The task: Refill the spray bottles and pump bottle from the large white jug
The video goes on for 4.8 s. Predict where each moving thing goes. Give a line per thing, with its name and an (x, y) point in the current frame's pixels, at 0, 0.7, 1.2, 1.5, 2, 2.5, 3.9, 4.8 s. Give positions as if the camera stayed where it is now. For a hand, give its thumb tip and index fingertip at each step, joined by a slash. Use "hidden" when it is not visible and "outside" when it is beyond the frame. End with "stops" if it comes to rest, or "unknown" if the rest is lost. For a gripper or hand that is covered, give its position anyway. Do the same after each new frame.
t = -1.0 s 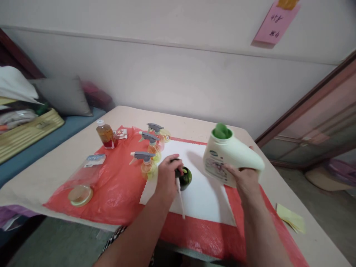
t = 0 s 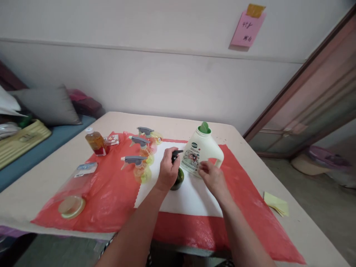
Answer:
green pump bottle: (178, 179) (178, 174) (189, 167) (183, 172) (181, 172) (180, 173) (179, 175) (175, 179)
black pump head with tube: (175, 155) (172, 157) (165, 151) (164, 150) (162, 148) (161, 148) (164, 148) (157, 149)
left hand: (179, 158)/(178, 150) (178, 159)/(178, 157) (171, 148)/(170, 149) (171, 149)/(169, 148) (168, 147)/(168, 146) (168, 147)/(168, 146) (168, 147)/(167, 147) (171, 151)/(168, 149)
right hand: (195, 171)/(197, 166) (171, 183)/(179, 164) (183, 177)/(191, 159) (184, 174)/(186, 161) (182, 173)/(183, 163) (181, 173)/(182, 163) (188, 167)/(177, 168) (191, 168)/(172, 170)

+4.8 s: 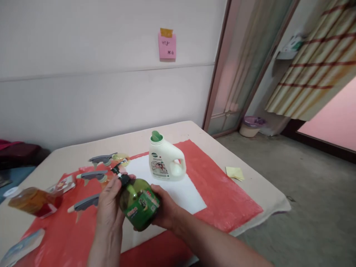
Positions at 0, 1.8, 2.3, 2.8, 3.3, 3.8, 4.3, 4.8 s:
green pump bottle: (139, 203) (181, 150) stops
black pump head with tube: (120, 175) (182, 141) stops
clear yellow spray bottle: (97, 216) (97, 216) (94, 222) (129, 187) (143, 221) (140, 199) (147, 192) (139, 201)
gray and pink spray trigger head: (86, 204) (86, 204) (84, 208) (126, 165) (124, 180) (125, 176) (66, 191) (51, 200)
left hand: (122, 178)/(124, 175) (149, 186)/(150, 180) (152, 189)/(157, 185) (134, 185)/(136, 183) (129, 182)/(141, 178) (133, 178)/(136, 178) (68, 190)/(82, 186) (63, 192)/(69, 194)
right hand: (150, 185)/(135, 194) (191, 151)/(201, 146) (129, 199)/(137, 184) (133, 198)/(141, 179) (157, 210)/(144, 208) (146, 212)/(146, 187) (152, 205)/(151, 181) (142, 214)/(142, 190)

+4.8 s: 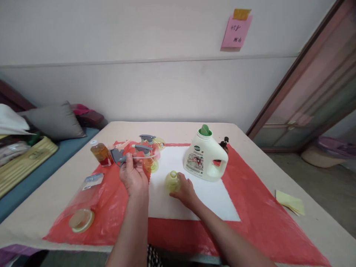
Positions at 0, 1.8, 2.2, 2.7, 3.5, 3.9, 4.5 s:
large white detergent jug: (205, 155) hidden (237, 173) (237, 174) (237, 173) stops
gray and pink spray trigger head: (118, 155) (128, 153) stops
left hand: (128, 152)/(130, 155) (137, 151)/(139, 155) stops

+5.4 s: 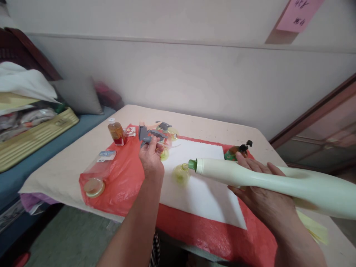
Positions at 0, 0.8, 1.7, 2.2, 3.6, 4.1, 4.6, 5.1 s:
large white detergent jug: (271, 181) (272, 181) (273, 181) (273, 182) (274, 182) (273, 182) (250, 176) (223, 148)
right hand: (232, 175)/(237, 152) (234, 176)/(237, 152) (234, 176)/(239, 151) (234, 176)/(238, 152) (234, 176)/(239, 154) (233, 176)/(239, 152) (228, 178)/(237, 155) (221, 150)/(226, 142)

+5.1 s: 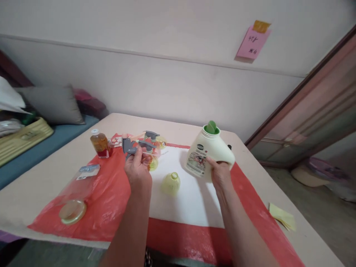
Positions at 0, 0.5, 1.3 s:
large white detergent jug: (208, 154) (197, 151) (197, 151)
clear yellow spray bottle: (171, 183) (171, 183) (183, 177)
gray and pink spray trigger head: (129, 146) (128, 145) (150, 142)
left hand: (140, 145)/(141, 149) (139, 144)/(140, 148) (161, 147)/(158, 150)
right hand: (206, 156)/(210, 148) (189, 180)/(194, 167) (180, 186)/(183, 166)

